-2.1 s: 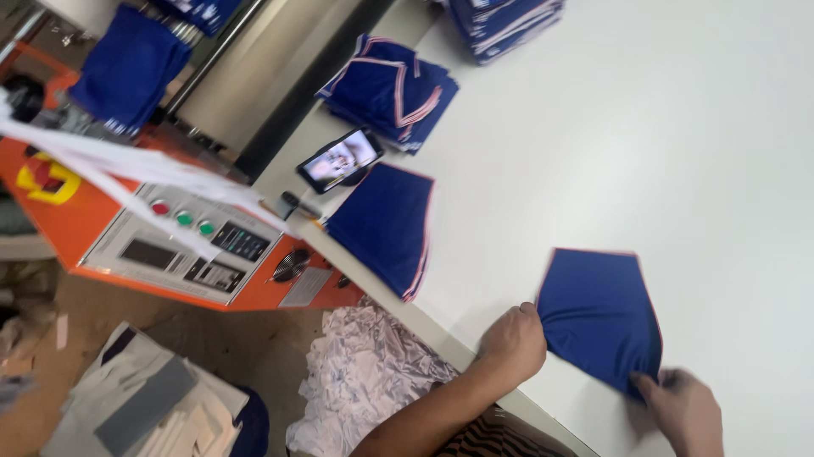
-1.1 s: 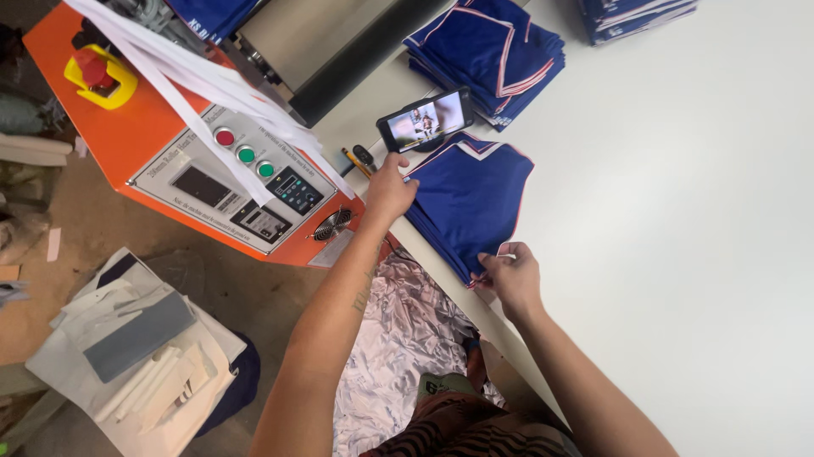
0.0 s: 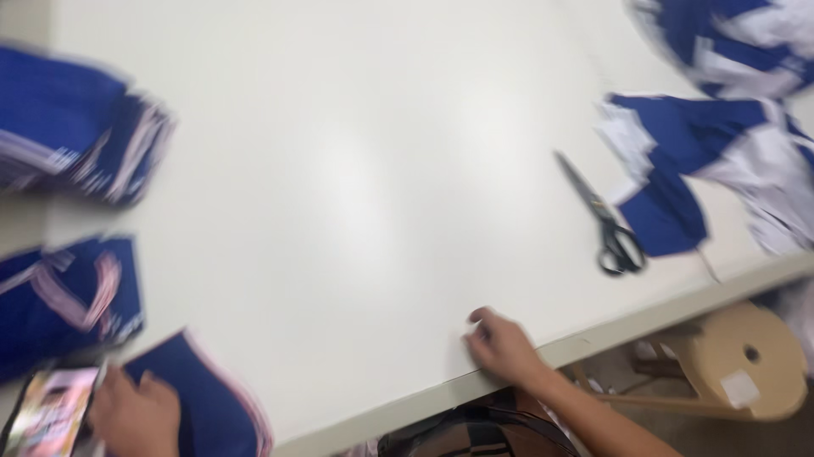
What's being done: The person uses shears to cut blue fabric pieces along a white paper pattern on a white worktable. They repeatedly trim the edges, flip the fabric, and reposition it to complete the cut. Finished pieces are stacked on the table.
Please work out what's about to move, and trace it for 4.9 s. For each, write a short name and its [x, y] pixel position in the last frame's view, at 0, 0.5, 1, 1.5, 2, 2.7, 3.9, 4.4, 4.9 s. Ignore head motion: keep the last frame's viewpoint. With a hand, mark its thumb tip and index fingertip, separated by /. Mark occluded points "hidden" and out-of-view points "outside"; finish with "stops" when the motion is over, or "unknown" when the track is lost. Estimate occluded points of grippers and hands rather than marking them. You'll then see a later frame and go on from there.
black-handled shears: [603, 218] [619, 205] [724, 308] [704, 247] [611, 332] [585, 310] [586, 268] [585, 271] [585, 258]
blue sleeve piece with red outline: [664, 213] [664, 213] [682, 217] [490, 245] [459, 241] [456, 249] stops
blue sleeve piece with red outline: [687, 129] [687, 129] [687, 129] [635, 156] [616, 152] stops
white backing fabric: [626, 142] [626, 142] [633, 147] [477, 166] [454, 156] stops
left hand: [155, 374]/[127, 372] [482, 255]/[482, 244] [661, 222]/[637, 190] [418, 281]/[392, 236] [403, 283]/[380, 242] [407, 317]/[370, 287] stops
right hand: [468, 338]/[472, 323] [605, 262]/[619, 250] [695, 388]/[680, 372] [670, 309]/[682, 308] [604, 387]/[606, 390] [570, 368]/[567, 388] [569, 317]/[569, 341] [565, 324]/[566, 343] [569, 308]/[568, 328]

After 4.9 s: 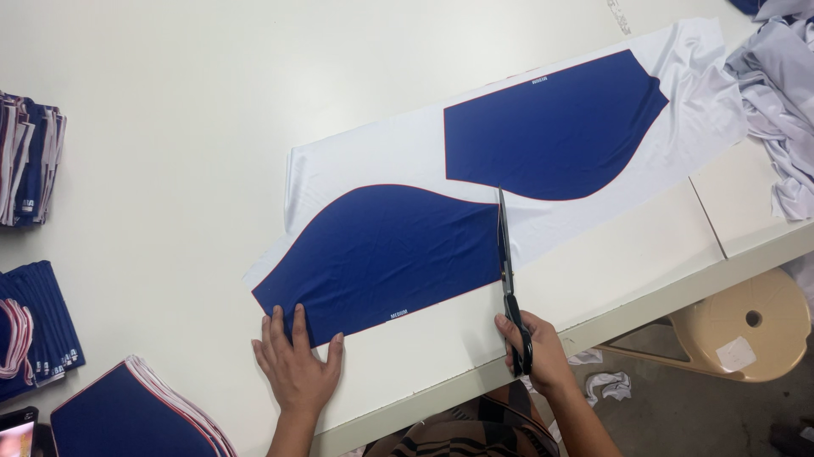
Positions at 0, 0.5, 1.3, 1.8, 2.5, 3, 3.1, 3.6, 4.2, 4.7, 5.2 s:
black-handled shears: [507, 279] [508, 282] [509, 282] [534, 291] [557, 225] [546, 221] [546, 222] [537, 214] [527, 205] [528, 209] [529, 256]
blue sleeve piece with red outline: [382, 254] [382, 254] [382, 254] [390, 265] [381, 274] [374, 277] [374, 277] [374, 277] [374, 277] [374, 277] [396, 270]
blue sleeve piece with red outline: [553, 131] [553, 131] [553, 131] [564, 141] [563, 147] [562, 134] [562, 134] [562, 134] [562, 134] [562, 134] [587, 139]
white backing fabric: [371, 152] [371, 152] [371, 152] [375, 165] [369, 174] [359, 169] [359, 169] [359, 169] [359, 169] [359, 169] [388, 168]
left hand: [339, 337]/[296, 306] [339, 336]/[297, 306] [341, 339]/[299, 308] [343, 345]/[305, 314] [499, 305]/[477, 285] [502, 298]/[481, 279] [502, 298]/[481, 280] [502, 299]/[481, 281] [504, 299]/[483, 282] [507, 299]/[487, 282] [425, 299]/[406, 277]
right hand: [500, 316]/[501, 333] [495, 318]/[499, 335] [495, 319]/[500, 336] [544, 328]/[547, 344] [599, 243]/[601, 241] [586, 245]/[603, 239] [584, 248]/[606, 239] [577, 235]/[590, 232] [567, 228]/[587, 221] [568, 234]/[593, 222] [552, 291]/[555, 300]

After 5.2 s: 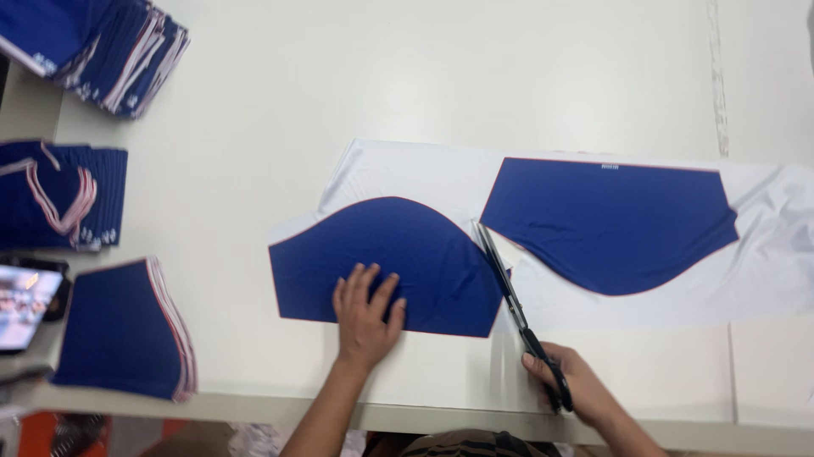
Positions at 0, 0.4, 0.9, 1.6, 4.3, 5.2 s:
black-handled shears: [516, 311] [481, 290] [477, 276] [494, 249] [651, 242] [536, 303]
blue sleeve piece with red outline: [385, 267] [406, 268] [406, 262] [406, 262] [440, 125] [434, 160]
blue sleeve piece with red outline: [610, 222] [623, 221] [694, 256] stops
white backing fabric: [417, 174] [431, 173] [432, 166] [432, 166] [348, 93] [339, 177]
left hand: [400, 305]/[392, 278] [353, 289]/[342, 255] [353, 286]/[343, 253] [356, 287]/[346, 253] [410, 200]/[399, 170] [345, 224]/[334, 226]
right hand: [521, 354]/[523, 365] [462, 320]/[458, 346] [454, 298]/[453, 324] [478, 272]/[475, 301] [612, 301]/[627, 302] [550, 354]/[570, 356]

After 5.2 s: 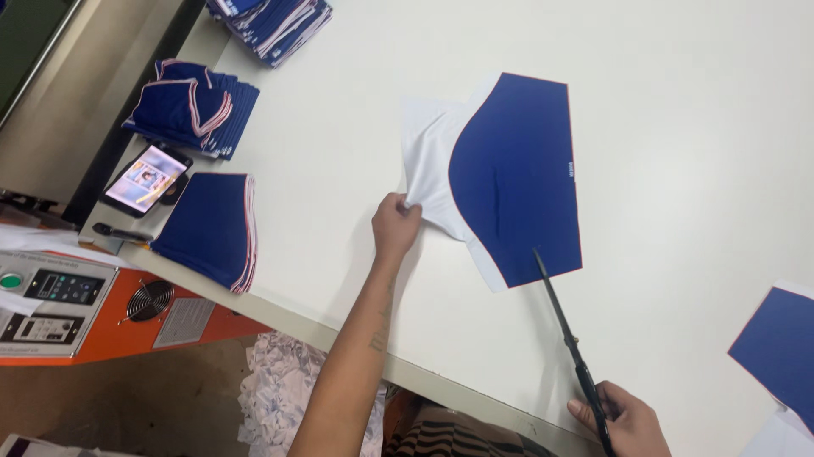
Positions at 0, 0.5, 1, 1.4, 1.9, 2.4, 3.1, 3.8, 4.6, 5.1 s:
black-handled shears: [572, 345] [575, 385] [598, 355] [579, 393] [522, 364] [519, 359] [524, 361] [514, 325] [505, 309] [503, 314]
blue sleeve piece with red outline: [519, 178] [520, 175] [513, 175] [498, 176] [492, 180] [491, 184] [494, 183] [497, 187] [499, 183] [501, 181]
white backing fabric: [429, 165] [427, 174] [421, 184] [407, 184] [400, 195] [401, 196] [402, 196] [403, 199] [407, 195] [409, 193]
left hand: [418, 206]/[409, 206] [407, 225]/[390, 214] [407, 280]/[404, 267] [454, 303]/[448, 289] [473, 297]/[469, 293] [474, 299]/[471, 295] [472, 300]/[472, 298] [475, 306]/[473, 302] [481, 308]/[477, 305] [482, 309]/[479, 307]
right hand: [568, 399]/[589, 411] [589, 440]/[610, 445] [598, 412]/[622, 425] outside [533, 415]/[537, 425] [524, 406]/[534, 415] [532, 412]/[552, 431] [528, 368]/[541, 381] [515, 350]/[534, 370] [505, 354]/[522, 371]

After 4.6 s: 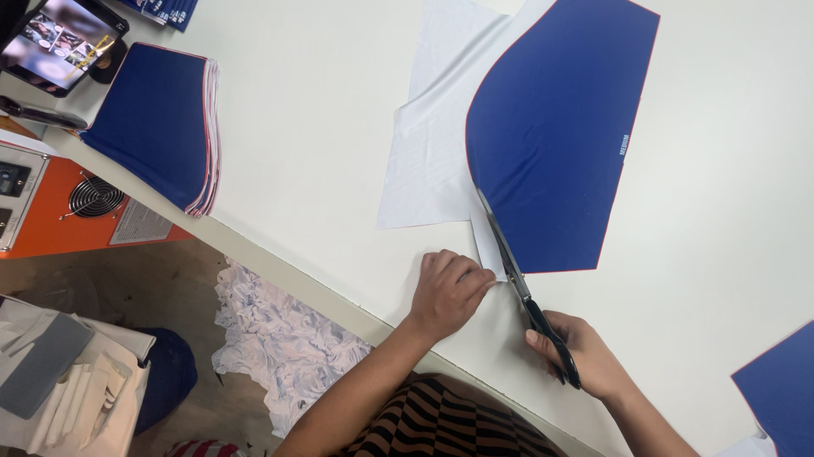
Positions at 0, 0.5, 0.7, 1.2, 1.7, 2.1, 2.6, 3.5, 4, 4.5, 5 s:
black-handled shears: [518, 282] [514, 287] [505, 267] [506, 268] [487, 244] [474, 233] [463, 225] [449, 203] [446, 195] [451, 187] [454, 167]
blue sleeve piece with red outline: [555, 137] [558, 135] [553, 134] [563, 131] [562, 128] [562, 124] [561, 131] [576, 132] [583, 130] stops
white backing fabric: [430, 133] [433, 130] [431, 131] [441, 126] [443, 117] [447, 105] [447, 109] [456, 114] [471, 97] stops
left hand: [495, 283]/[491, 279] [497, 285]/[493, 282] [496, 286]/[492, 282] [483, 274]/[478, 266] [429, 235]/[431, 216] [422, 234]/[428, 215] [415, 239]/[423, 219] [427, 144]/[439, 57] stops
right hand: [523, 331]/[536, 349] [511, 333]/[523, 348] [507, 317]/[517, 333] [497, 312]/[511, 332] [475, 286]/[483, 307] [456, 274]/[462, 297] [436, 263]/[442, 288] [416, 228]/[413, 253] [406, 222]/[406, 250] [418, 212]/[412, 240] [415, 192]/[411, 223]

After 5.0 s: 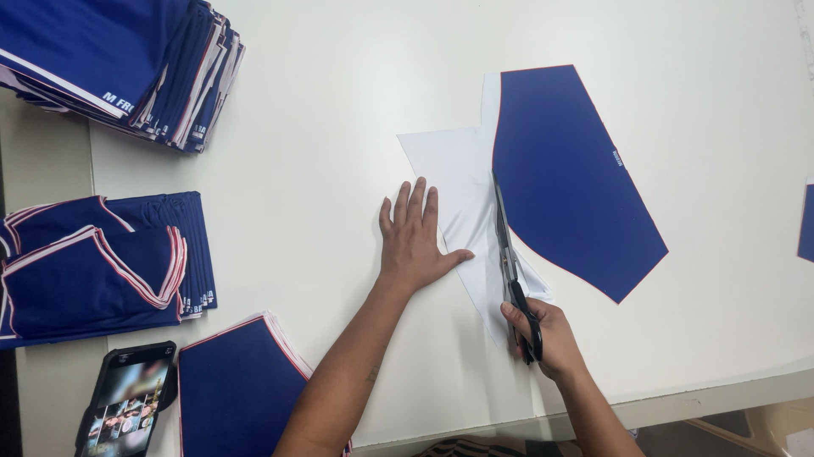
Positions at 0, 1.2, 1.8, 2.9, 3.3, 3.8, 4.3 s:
black-handled shears: [509, 263] [494, 231] [498, 219] [507, 175] [515, 173] [520, 158] [582, 192]
left hand: [472, 257]/[430, 193] [461, 239]/[432, 190] stops
right hand: [502, 304]/[510, 325] [474, 264]/[484, 294] [485, 248]/[488, 279] [496, 201]/[501, 232] [503, 201]/[508, 231] [509, 185]/[517, 215] [570, 233]/[576, 252]

